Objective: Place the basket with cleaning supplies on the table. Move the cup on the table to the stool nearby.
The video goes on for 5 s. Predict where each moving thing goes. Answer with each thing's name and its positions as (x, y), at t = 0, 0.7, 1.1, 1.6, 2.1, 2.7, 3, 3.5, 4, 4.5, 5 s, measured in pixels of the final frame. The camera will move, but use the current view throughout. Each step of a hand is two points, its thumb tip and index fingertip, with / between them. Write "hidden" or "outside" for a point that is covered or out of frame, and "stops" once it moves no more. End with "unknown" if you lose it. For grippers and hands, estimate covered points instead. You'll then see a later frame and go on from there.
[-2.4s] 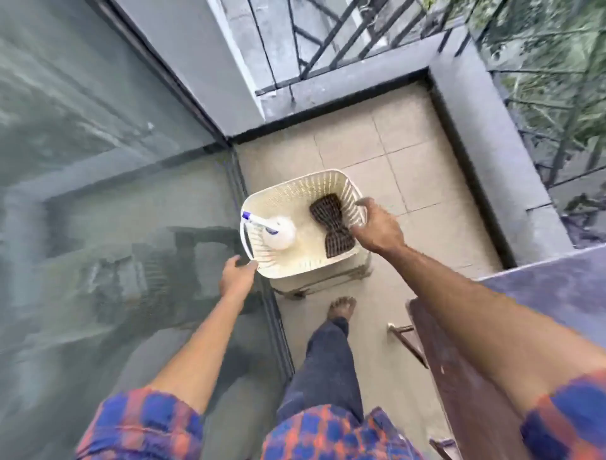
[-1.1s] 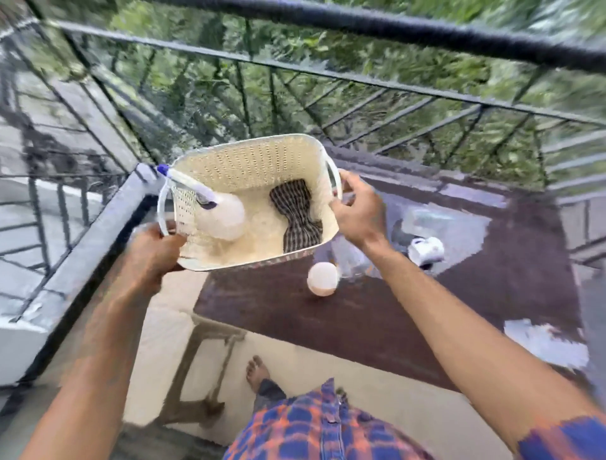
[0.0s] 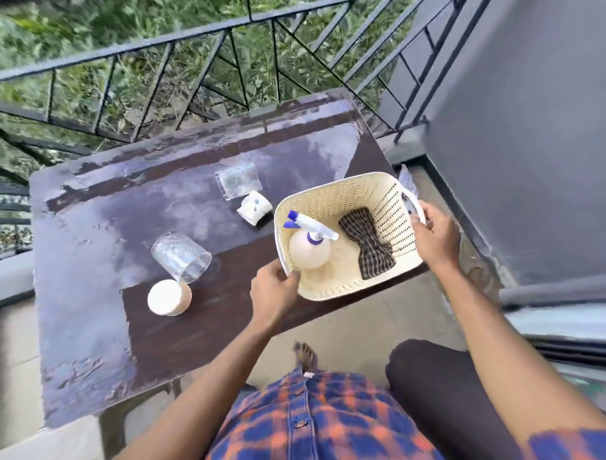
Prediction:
cream plastic basket: (348, 236) (319, 246) stops
clear patterned drinking glass: (181, 257) (181, 257) (181, 257) (194, 264) (141, 206) outside outside outside outside outside hidden
clear drinking glass: (239, 180) (239, 180) (238, 181) (244, 183) (225, 169) (40, 294) (2, 441) outside outside outside outside
left hand: (297, 271)/(298, 277) (149, 287)/(165, 260) (169, 265)/(193, 231) (172, 273)/(211, 248) (151, 216)/(138, 176) (8, 426)/outside outside outside outside outside outside
right hand: (415, 220)/(414, 204) (224, 185)/(214, 162) (232, 182)/(223, 167) (251, 190)/(236, 167) (224, 182)/(217, 150) (33, 318)/outside outside outside outside outside (14, 406)/outside

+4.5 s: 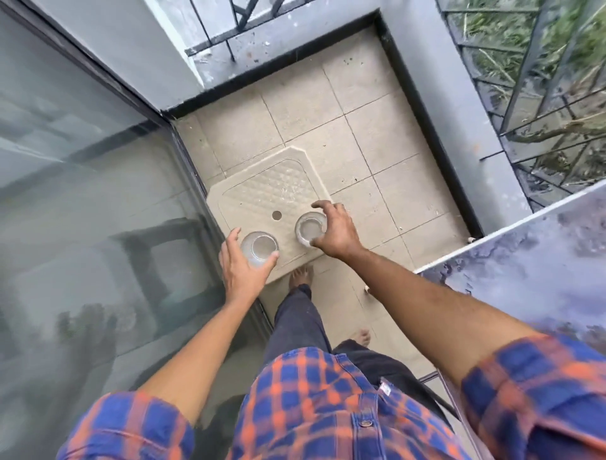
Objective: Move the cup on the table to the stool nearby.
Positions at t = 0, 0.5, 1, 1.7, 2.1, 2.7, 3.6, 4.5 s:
cream cup: (570, 405) (570, 405) (570, 405) (600, 422) outside (351, 279) (242, 203) (260, 210)
white mug with blue print: outside outside outside outside outside (452, 241) (285, 188) hidden
left hand: (275, 255)/(241, 232) (410, 228)/(413, 229) outside (584, 439)/(600, 401) outside (358, 279)/(332, 246) (260, 217)/(238, 195) (331, 178)/(339, 170)
right hand: (314, 242)/(313, 208) (461, 287)/(461, 272) outside outside outside (438, 261)/(451, 221) (282, 191)/(282, 176) (429, 199)/(431, 191)

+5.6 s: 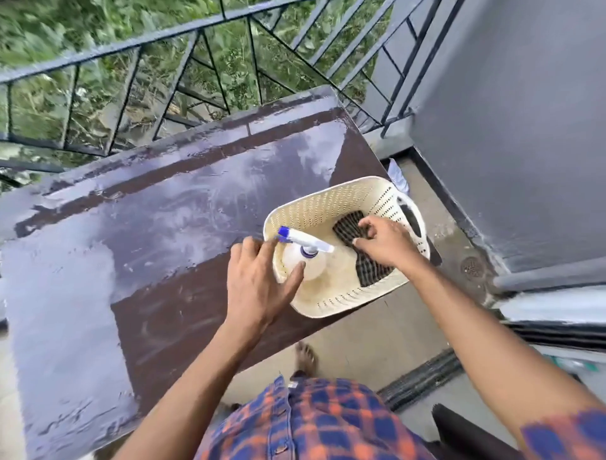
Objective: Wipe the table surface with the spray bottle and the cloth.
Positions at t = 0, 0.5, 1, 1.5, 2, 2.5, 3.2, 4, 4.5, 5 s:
white spray bottle with blue nozzle: (305, 254) (338, 232) (326, 243) (161, 245) (5, 351) (11, 296) (15, 283) outside outside outside
dark checked cloth: (365, 254) (367, 262) (368, 258) (303, 219) (87, 298) (122, 241) (65, 212) (22, 236) outside (6, 198)
left hand: (298, 263)/(276, 242) (363, 243)/(335, 211) (325, 186)/(327, 194) (54, 162)/(100, 172) outside outside outside outside outside outside
right hand: (355, 243)/(358, 229) (347, 244)/(356, 228) (353, 235)/(355, 231) (287, 204)/(280, 194) (69, 286)/(75, 280) (99, 226)/(104, 222) (82, 226)/(65, 205) (40, 248)/(22, 227) (11, 254)/outside (17, 208)/(6, 183)

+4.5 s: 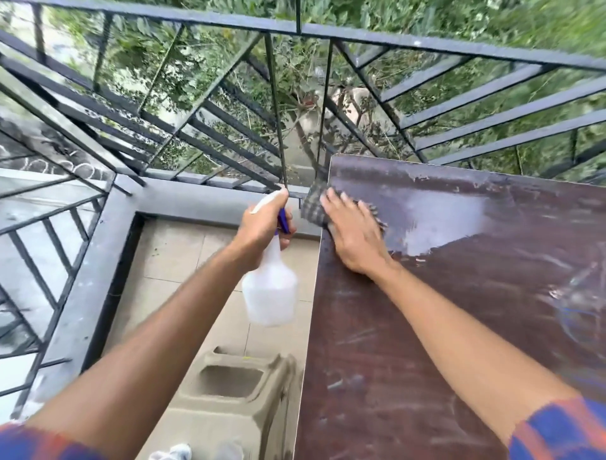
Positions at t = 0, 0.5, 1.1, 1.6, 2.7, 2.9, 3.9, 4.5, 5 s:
white spray bottle with blue nozzle: (269, 277) (284, 279) (352, 281) (448, 285) (509, 329) (487, 340) (352, 352) (310, 353) (279, 370)
dark checked cloth: (327, 211) (358, 166) (483, 186) (592, 198) outside (605, 255) (486, 279) (368, 285) (339, 251)
left hand: (287, 190)/(289, 210) (306, 196)/(310, 212) (377, 192)/(382, 212) (474, 199)/(478, 223) (548, 243)/(539, 269) (522, 252)/(515, 274) (370, 253)/(377, 281) (331, 257)/(338, 283) (295, 271)/(302, 289)
right hand: (335, 226)/(327, 197) (356, 178)/(360, 148) (466, 182)/(485, 160) (583, 203)/(602, 185) (591, 280)/outside (582, 256)/outside (482, 300)/(486, 271) (371, 311)/(365, 277) (339, 271)/(338, 238)

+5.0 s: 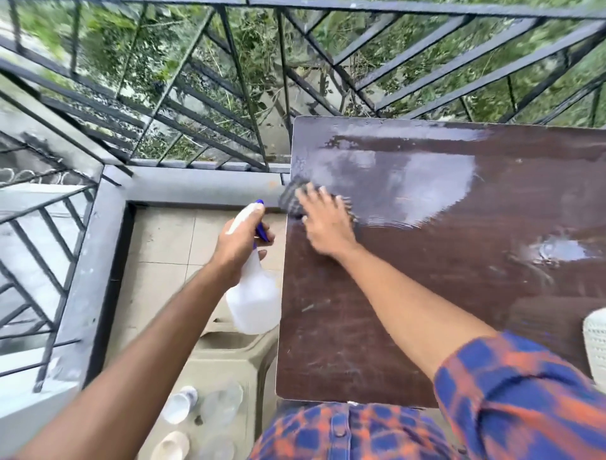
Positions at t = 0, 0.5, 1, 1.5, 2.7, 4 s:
white spray bottle with blue nozzle: (253, 286) (255, 300) (297, 306) (352, 312) (421, 327) (391, 321)
dark checked cloth: (305, 199) (330, 203) (460, 232) (407, 262) (467, 272) (464, 270)
left hand: (259, 207)/(267, 221) (262, 220)/(270, 239) (311, 228)/(316, 247) (364, 232)/(370, 253) (432, 244)/(436, 266) (409, 238)/(411, 260)
right hand: (306, 217)/(303, 188) (326, 218)/(328, 191) (452, 247)/(464, 223) (413, 286)/(407, 257) (473, 292)/(470, 266) (465, 284)/(471, 257)

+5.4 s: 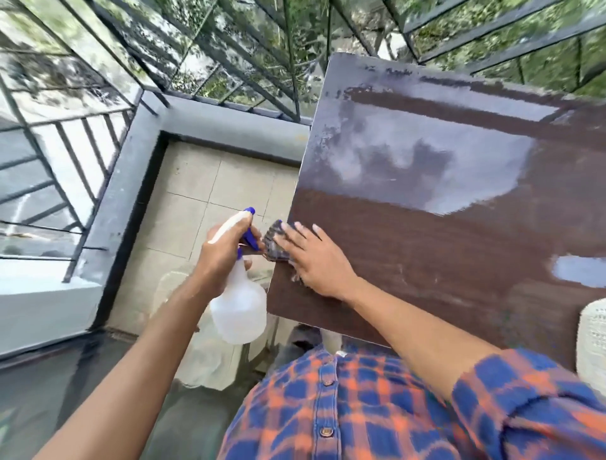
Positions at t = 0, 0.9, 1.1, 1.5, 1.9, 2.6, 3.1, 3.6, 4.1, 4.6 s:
white spray bottle with blue nozzle: (239, 296) (236, 353) (250, 372) (272, 417) (280, 422) (281, 422) (293, 408) (324, 387) (359, 375) (366, 347)
dark checked cloth: (279, 245) (266, 287) (272, 283) (267, 293) (319, 308) (336, 321) (316, 290) (400, 242) (489, 297) (464, 316)
left hand: (251, 215)/(260, 236) (230, 274)/(245, 292) (234, 292)/(249, 310) (244, 335)/(259, 348) (250, 340)/(265, 356) (255, 336)/(271, 354) (278, 319)/(292, 338) (325, 297)/(334, 319) (382, 287)/(384, 313) (408, 271)/(404, 295)
right hand: (294, 259)/(281, 237) (274, 298)/(259, 279) (294, 287)/(272, 271) (286, 303)/(258, 281) (348, 306)/(314, 296) (364, 320)/(332, 308) (338, 299)/(314, 276) (413, 257)/(406, 226) (503, 314)/(502, 284) (479, 345)/(483, 312)

